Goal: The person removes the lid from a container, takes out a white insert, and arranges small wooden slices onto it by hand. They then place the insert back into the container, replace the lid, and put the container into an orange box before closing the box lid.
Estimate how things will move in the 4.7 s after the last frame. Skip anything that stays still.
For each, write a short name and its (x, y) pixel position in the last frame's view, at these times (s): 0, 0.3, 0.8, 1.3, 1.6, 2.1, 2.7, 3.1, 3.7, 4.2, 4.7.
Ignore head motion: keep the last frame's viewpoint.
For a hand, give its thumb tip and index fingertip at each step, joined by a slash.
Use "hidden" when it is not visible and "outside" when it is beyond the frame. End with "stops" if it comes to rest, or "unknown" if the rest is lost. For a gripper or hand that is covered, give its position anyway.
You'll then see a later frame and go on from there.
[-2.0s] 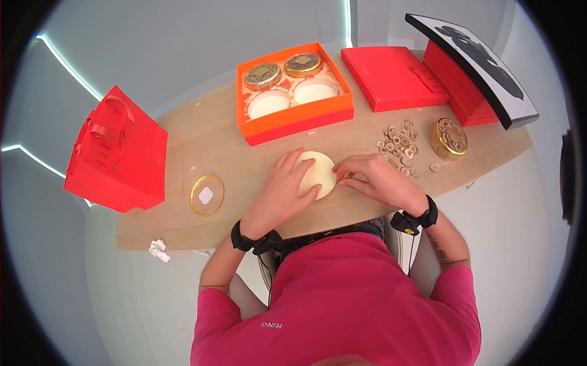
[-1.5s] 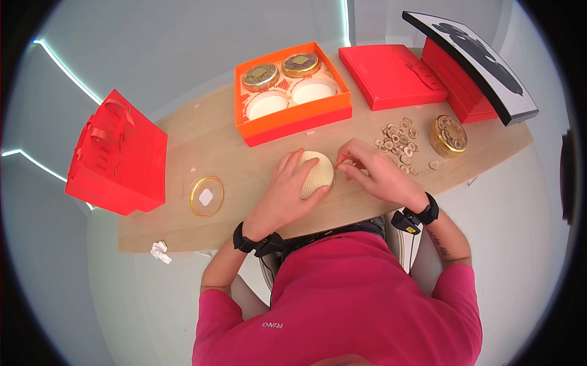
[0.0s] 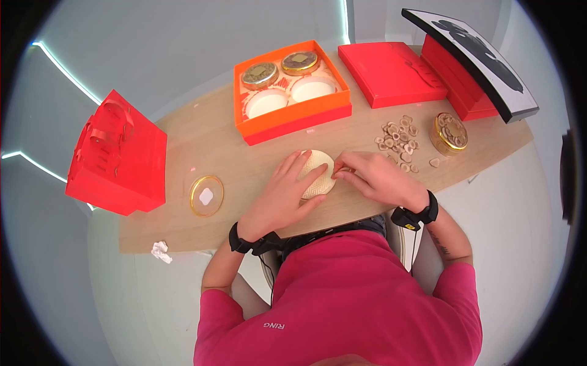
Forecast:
round container with pale gold textured insert: (312, 174) (311, 173) (310, 173) (310, 173) (310, 174) (310, 175) (310, 176) (299, 172) (299, 174) (296, 178) (297, 179)
left hand: (322, 195)/(324, 168) (319, 192)/(321, 167) (319, 191)/(326, 168) (322, 187)/(325, 170) (325, 188)/(326, 172) (325, 188)/(321, 169) (312, 188)/(317, 169) (301, 193)/(302, 171) (307, 194)/(300, 167) (303, 199)/(308, 174) (311, 196)/(309, 176)
right hand: (341, 177)/(341, 169) (342, 179)/(341, 173) (341, 186)/(340, 177) (344, 182)/(342, 175) (344, 180)/(343, 172) (343, 180)/(343, 172) (344, 181)/(342, 171) (332, 183)/(331, 176) (337, 182)/(334, 174) (337, 190)/(330, 183) (335, 191)/(331, 185)

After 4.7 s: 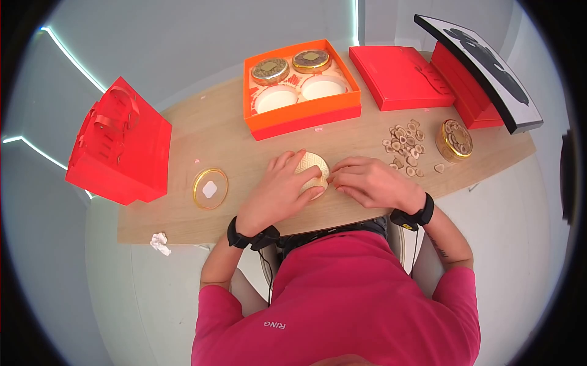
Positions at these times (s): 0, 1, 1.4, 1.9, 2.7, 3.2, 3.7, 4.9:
round container with pale gold textured insert: (305, 177) (309, 181) (311, 181) (313, 185) (314, 185) (314, 185) (314, 185) (326, 186)
angular tan wooden slice: hidden hidden hidden hidden (355, 175) (362, 167) (366, 162) (324, 164)
left hand: (318, 194)/(317, 174) (307, 205)/(319, 178) (309, 201)/(320, 178) (312, 206)/(320, 183) (311, 201)/(325, 183) (321, 201)/(334, 186) (319, 199)/(333, 185) (308, 166)/(313, 155)
right hand: (342, 190)/(338, 184) (344, 192)/(337, 183) (346, 193)/(339, 184) (349, 198)/(345, 193) (355, 184)/(343, 170) (359, 175)/(354, 165) (364, 169)/(360, 161) (333, 161)/(334, 155)

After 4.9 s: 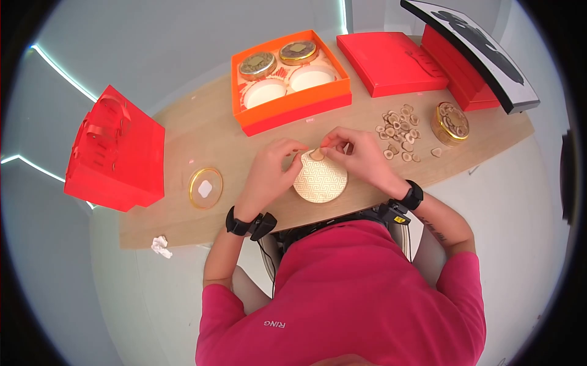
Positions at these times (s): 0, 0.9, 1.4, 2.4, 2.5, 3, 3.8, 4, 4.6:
angular tan wooden slice: (316, 155) (313, 155) (312, 155) (316, 156) (316, 156) (316, 156) (306, 165) stops
small round wooden slice: hidden hidden (390, 130) (325, 151) (325, 151) (328, 153) (316, 158) stops
small round wooden slice: hidden hidden hidden hidden hidden hidden hidden (382, 134) (327, 153)
left hand: (300, 158)/(304, 147) (301, 161)/(303, 154) (307, 169)/(307, 154) (322, 192)/(316, 137) (321, 183)/(315, 136) (319, 172)/(318, 145) (313, 175)/(309, 156) (315, 175)/(307, 152) (319, 195)/(315, 150)
right hand: (325, 151)/(326, 145) (391, 136)/(389, 127) (394, 129)/(393, 126) (330, 147)/(329, 137) (331, 150)/(329, 139) (332, 156)/(330, 145) (384, 135)/(386, 126) (383, 138)/(385, 131) (338, 159)/(331, 150)

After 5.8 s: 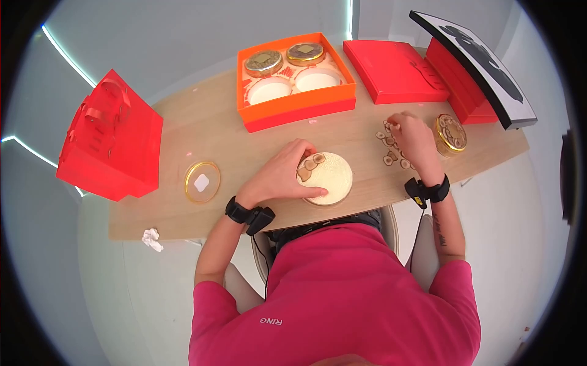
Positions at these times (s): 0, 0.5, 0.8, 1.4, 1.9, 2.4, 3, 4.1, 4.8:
angular tan wooden slice: (304, 174) (303, 175) (305, 178) (306, 180) (306, 181) (304, 181) (305, 182) (308, 185) (310, 185)
small round wooden slice: (310, 165) (308, 165) (308, 167) (308, 170) (308, 170) (303, 172) (303, 171) (302, 175) (303, 176)
small round wooden slice: (319, 159) (316, 158) (316, 159) (313, 162) (314, 162) (306, 163) (306, 163) (301, 166) (303, 167)
small pale-rimmed wooden slice: hidden (382, 136) (355, 143) (323, 158) (324, 159) (314, 157) (314, 157) (306, 158) (307, 159)
round brown wooden slice: hidden hidden hidden hidden hidden (391, 139) (323, 152) (314, 151) (314, 152)
oval wooden slice: hidden hidden hidden hidden hidden hidden hidden (381, 135) (326, 146)
left hand: (324, 193)/(313, 155) (318, 193)/(319, 148) (321, 195)/(319, 152) (327, 196)/(315, 156) (317, 193)/(326, 148) (319, 192)/(320, 147) (307, 207)/(317, 146) (311, 202)/(317, 141) (309, 200)/(319, 143)
right hand: (392, 131)/(392, 122) (383, 136)/(385, 131) (356, 147)/(355, 139) (333, 163)/(329, 154) (410, 131)/(403, 128) (392, 141)/(395, 134) (336, 158)/(331, 150) (383, 136)/(390, 131) (335, 151)/(332, 143)

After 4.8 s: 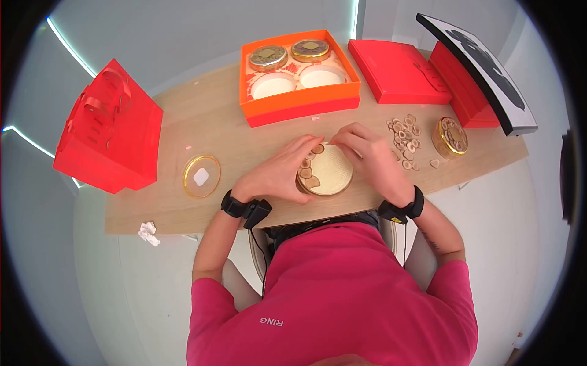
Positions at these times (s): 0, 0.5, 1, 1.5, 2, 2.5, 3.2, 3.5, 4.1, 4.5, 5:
angular tan wooden slice: (312, 182) (317, 185) (317, 186) (317, 186) (318, 186) (318, 186) (323, 188) (327, 189) (331, 191) stops
small round wooden slice: (305, 173) (309, 178) (309, 178) (309, 178) (309, 178) (309, 178) (312, 182) (316, 186) (319, 188) stops
small round wooden slice: (305, 164) (305, 169) (305, 169) (305, 170) (304, 169) (305, 169) (305, 175) (308, 179) (311, 182) stops
small pale-rimmed wooden slice: (310, 156) (308, 159) (308, 159) (307, 160) (307, 160) (307, 160) (305, 166) (304, 170) (306, 173) stops
round brown wooden slice: (317, 149) (314, 151) (313, 152) (313, 152) (313, 152) (314, 152) (308, 157) (307, 161) (308, 163) stops
oval wooden slice: (330, 144) (324, 147) (326, 152) (325, 150) (325, 150) (326, 150) (318, 151) (316, 154) (317, 156) stops
small dark-centered wooden slice: hidden hidden hidden hidden hidden (402, 134) (398, 129) (343, 152) (330, 145) (328, 149) (324, 154)
right hand: (339, 149)/(336, 141) (338, 158)/(329, 147) (333, 158)/(333, 150) (351, 139)/(349, 131) (408, 136)/(409, 127) (406, 136)/(406, 132) (402, 133)/(398, 128) (347, 154)/(347, 146) (334, 146)/(336, 140) (331, 149)/(333, 143) (390, 125)/(388, 119)

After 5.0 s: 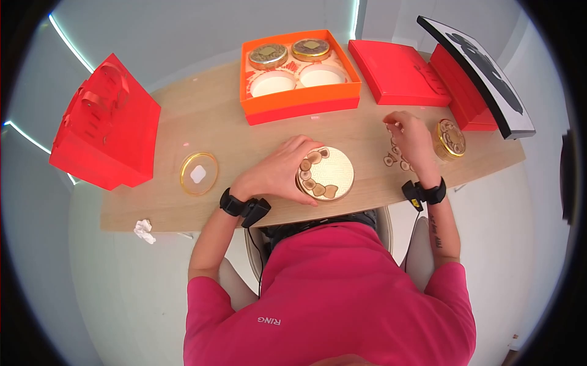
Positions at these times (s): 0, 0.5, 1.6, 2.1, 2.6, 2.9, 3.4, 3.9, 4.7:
angular tan wooden slice: (330, 191) (335, 189) (343, 188) (343, 188) (344, 185) (344, 184) (349, 181) stops
small round wooden slice: (318, 189) (324, 190) (332, 193) (332, 193) (334, 192) (334, 190) (341, 190) stops
small round wooden slice: (309, 184) (313, 188) (321, 192) (321, 192) (323, 192) (324, 192) (331, 193) stops
small pale-rimmed wooden slice: (305, 175) (307, 180) (313, 186) (313, 186) (314, 188) (314, 187) (320, 192) stops
round brown wooden slice: (305, 165) (304, 170) (308, 177) (308, 178) (306, 180) (307, 180) (311, 185) stops
oval wooden slice: (314, 157) (312, 161) (311, 166) (312, 167) (309, 169) (309, 168) (311, 172) stops
small dark-centered wooden slice: (324, 153) (319, 154) (318, 157) (317, 158) (315, 160) (314, 159) (312, 162) stops
small brown wooden slice: hidden (396, 138) (326, 152) (327, 153) (322, 154) (321, 153) (318, 155) stops
pale round wooden slice: hidden hidden hidden hidden hidden (412, 147) (354, 153) (329, 153) (326, 155)
right hand: (390, 126)/(388, 120) (397, 142)/(398, 135) (339, 155)/(335, 145) (336, 156)/(334, 146) (417, 149)/(417, 139) (414, 151)/(414, 142) (353, 159)/(359, 149) (330, 164)/(333, 143) (334, 161)/(337, 150)

